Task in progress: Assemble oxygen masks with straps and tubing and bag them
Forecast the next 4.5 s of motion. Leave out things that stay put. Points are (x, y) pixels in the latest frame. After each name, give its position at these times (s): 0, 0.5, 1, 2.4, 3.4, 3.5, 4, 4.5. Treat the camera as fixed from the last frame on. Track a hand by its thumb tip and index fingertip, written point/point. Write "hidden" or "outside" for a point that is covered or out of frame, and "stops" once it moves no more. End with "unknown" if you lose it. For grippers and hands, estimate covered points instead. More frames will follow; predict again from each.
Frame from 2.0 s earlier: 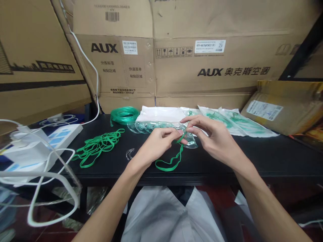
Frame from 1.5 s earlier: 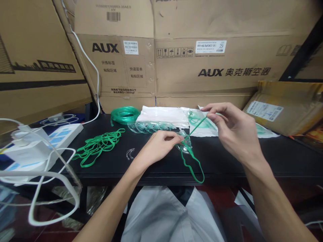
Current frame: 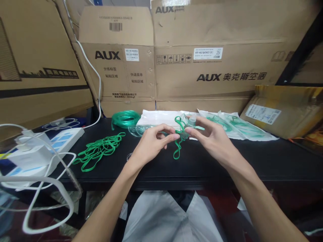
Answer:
clear oxygen mask: (188, 128) (201, 125) (194, 141) (198, 133) (185, 143) (186, 143) stops
green elastic strap: (179, 137) (175, 127) (174, 146) (173, 136) (165, 148) (165, 146) stops
left hand: (180, 136)/(175, 135) (160, 130)/(160, 126) (158, 142)/(158, 141) (151, 123)/(153, 130) (133, 117)/(134, 123) (127, 114)/(129, 116) (125, 127)/(124, 124) (128, 116)/(125, 116)
right hand: (185, 130)/(184, 124) (200, 128)/(199, 117) (194, 144)/(189, 135) (200, 136)/(197, 129) (184, 150)/(180, 139) stops

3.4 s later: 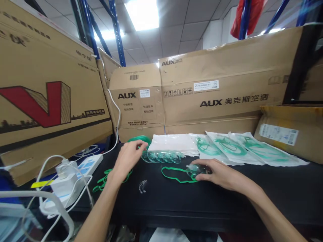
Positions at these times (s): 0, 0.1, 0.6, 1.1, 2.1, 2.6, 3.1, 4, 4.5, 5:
clear oxygen mask: (196, 171) (197, 170) (200, 170) (200, 170) (238, 184) (242, 183) (248, 182) stops
green elastic strap: (177, 175) (177, 173) (177, 172) (178, 172) (212, 184) (239, 178) stops
coil of green tubing: (140, 141) (140, 141) (140, 142) (139, 142) (190, 182) (188, 191) (188, 193) (192, 189) (192, 196) (191, 195)
left hand: (147, 145)/(148, 149) (142, 141)/(143, 142) (139, 152)/(138, 149) (142, 142)/(140, 142) (180, 189)/(184, 186) (171, 176)/(169, 169) (170, 174)/(174, 174) (176, 179)/(175, 178) (180, 184)/(179, 183) (177, 182)/(179, 181)
right hand: (197, 178)/(192, 165) (196, 177)/(191, 163) (197, 177)/(191, 164) (196, 177)/(191, 164) (238, 188)/(226, 170) (212, 169)/(206, 164) (196, 174)/(193, 176) (199, 165)/(191, 167) (194, 174)/(191, 169) (194, 169)/(185, 166)

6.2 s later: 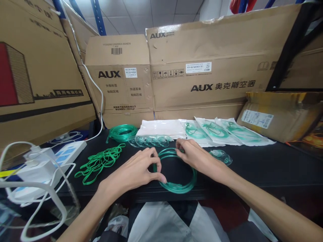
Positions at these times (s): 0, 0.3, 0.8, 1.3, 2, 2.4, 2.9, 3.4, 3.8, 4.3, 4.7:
clear oxygen mask: (222, 157) (222, 157) (221, 158) (194, 144) (185, 150) (183, 153) (182, 151) (184, 149) (183, 150) (183, 152) (182, 153)
green elastic strap: (219, 156) (219, 156) (196, 158) (197, 147) (185, 162) (184, 162) (183, 160) (185, 158) (189, 164) (191, 165) (190, 167)
coil of green tubing: (175, 171) (171, 169) (165, 169) (169, 170) (168, 169) (170, 171) (169, 171) (170, 169) (168, 169) stops
left hand: (168, 181)/(159, 175) (175, 175)/(161, 173) (164, 153)/(165, 152) (163, 156)/(164, 156) (167, 147)/(168, 148) (167, 149)/(169, 149) (170, 147)/(169, 156) (171, 147)/(173, 151) (170, 146)/(173, 146) (171, 147)/(173, 149) (169, 147)/(172, 152)
right hand: (177, 152)/(179, 153) (175, 159)/(176, 159) (221, 162)/(216, 148) (188, 146)/(187, 138) (179, 154)/(177, 146) (178, 158)/(177, 147) (176, 152)/(173, 145) (178, 151)/(176, 150) (180, 145)/(186, 157) (179, 150)/(187, 159) (180, 149)/(184, 159)

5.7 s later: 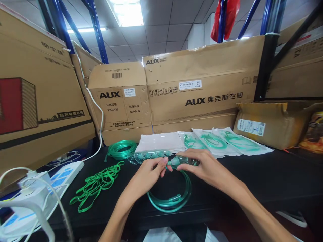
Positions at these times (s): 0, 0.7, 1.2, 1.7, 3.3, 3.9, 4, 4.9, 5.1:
clear oxygen mask: (182, 162) (179, 165) (180, 166) (182, 167) (183, 177) (177, 149) (183, 154) (202, 150) (201, 148)
green elastic strap: hidden (182, 176) (186, 179) (188, 180) (194, 183) (188, 145) (184, 144) (193, 142) (194, 142)
coil of green tubing: (170, 190) (170, 189) (170, 189) (171, 189) (191, 209) (187, 167) (187, 167) (210, 169) (209, 170)
left hand: (169, 159)/(169, 174) (167, 157)/(169, 170) (169, 159)/(172, 170) (169, 162)/(174, 167) (173, 193)/(172, 186) (176, 168)/(176, 173) (175, 167)/(181, 166) (179, 141)/(172, 146) (184, 140)/(178, 137)
right hand: (177, 168)/(173, 156) (173, 166)/(176, 168) (176, 161)/(182, 174) (178, 165)/(190, 172) (200, 211)/(190, 216) (193, 162)/(187, 171) (186, 160)/(184, 165) (199, 157)/(198, 161) (198, 159)/(197, 164)

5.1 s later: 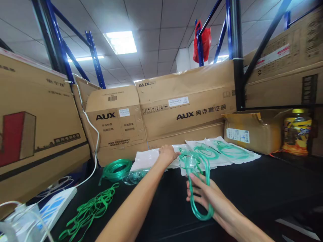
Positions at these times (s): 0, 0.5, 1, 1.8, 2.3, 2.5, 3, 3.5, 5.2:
clear oxygen mask: (190, 163) (190, 165) (191, 167) (202, 180) (198, 220) (200, 214) (198, 217) (200, 216) (192, 174)
green elastic strap: (184, 157) (183, 158) (185, 159) (210, 183) (206, 220) (208, 219) (204, 218) (205, 209) hidden
coil of green tubing: (199, 184) (198, 187) (198, 185) (217, 207) (214, 240) (216, 241) outside (217, 236) (193, 173)
white and clear packaging bag: (153, 158) (153, 159) (154, 159) (175, 159) (184, 184) (181, 181) (173, 183) (166, 185) (202, 193)
left hand: (177, 154)/(171, 151) (176, 155)/(173, 152) (177, 154)/(174, 151) (177, 169)/(175, 172) (183, 192)/(189, 195) (187, 194)/(193, 194) (194, 202)/(201, 195) (194, 198)/(198, 188) unknown
right hand: (188, 174)/(189, 179) (189, 175)/(188, 180) (189, 175)/(187, 178) (205, 200)/(199, 201) (204, 237)/outside (198, 225)/outside (192, 230)/(206, 239) (195, 231)/(204, 230) (209, 181)/(203, 173)

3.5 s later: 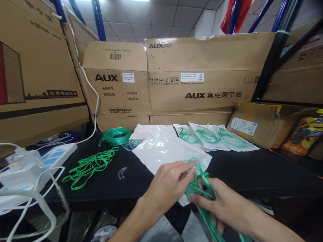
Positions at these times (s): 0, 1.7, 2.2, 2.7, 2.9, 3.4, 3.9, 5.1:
clear oxygen mask: (194, 185) (197, 150) hidden hidden hidden hidden hidden hidden
coil of green tubing: (208, 202) (198, 149) hidden hidden hidden hidden hidden hidden
white and clear packaging bag: (169, 155) (207, 167) (226, 147) (235, 137) stops
clear oxygen mask: (158, 145) (158, 145) (158, 145) (158, 145) (158, 145) (156, 146) (168, 160) (170, 159)
small metal nose clip: (122, 172) (122, 172) (122, 172) (122, 172) (122, 172) (122, 172) (122, 172) (132, 169)
right hand: (188, 195)/(196, 196) (215, 158)/(208, 150) unknown

